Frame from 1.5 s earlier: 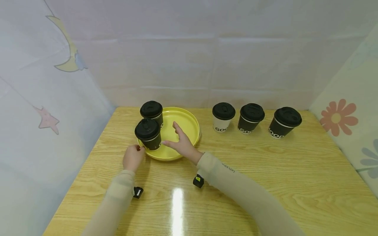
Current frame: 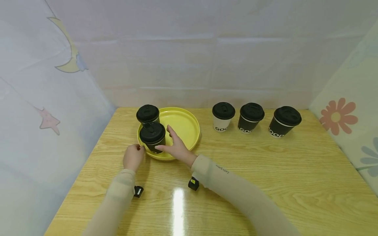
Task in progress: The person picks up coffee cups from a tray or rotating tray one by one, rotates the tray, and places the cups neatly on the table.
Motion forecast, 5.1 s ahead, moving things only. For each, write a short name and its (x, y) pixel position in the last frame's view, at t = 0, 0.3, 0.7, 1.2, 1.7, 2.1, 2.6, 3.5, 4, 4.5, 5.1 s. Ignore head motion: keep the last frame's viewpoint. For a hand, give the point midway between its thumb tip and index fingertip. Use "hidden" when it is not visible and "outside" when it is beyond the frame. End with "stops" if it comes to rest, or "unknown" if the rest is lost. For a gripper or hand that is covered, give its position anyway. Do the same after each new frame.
black lidded coffee cup: (154, 138) (154, 138) (158, 141) (160, 141) (167, 137) (181, 131) (204, 132) (224, 135) stops
left hand: (145, 148) (147, 153) (151, 155) (154, 158) (154, 159) (150, 155) stops
right hand: (166, 135) (165, 136) (166, 136) (167, 136) (171, 132) (186, 126) (209, 127) (231, 131) (234, 133) stops

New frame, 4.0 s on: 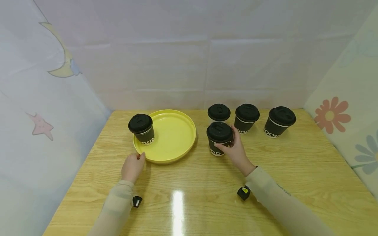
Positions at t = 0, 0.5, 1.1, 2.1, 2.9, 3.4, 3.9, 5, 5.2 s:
right hand: (229, 134) (229, 134) (230, 135) (239, 130) (205, 133) (186, 136) unknown

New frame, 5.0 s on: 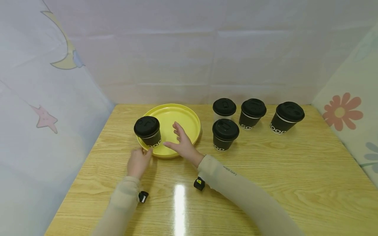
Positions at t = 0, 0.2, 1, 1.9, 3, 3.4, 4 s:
black lidded coffee cup: (148, 132) (148, 132) (148, 132) (155, 136) (164, 134) (186, 131) (220, 126)
right hand: (173, 131) (171, 132) (166, 132) (162, 131) (166, 129) (184, 126) (216, 125)

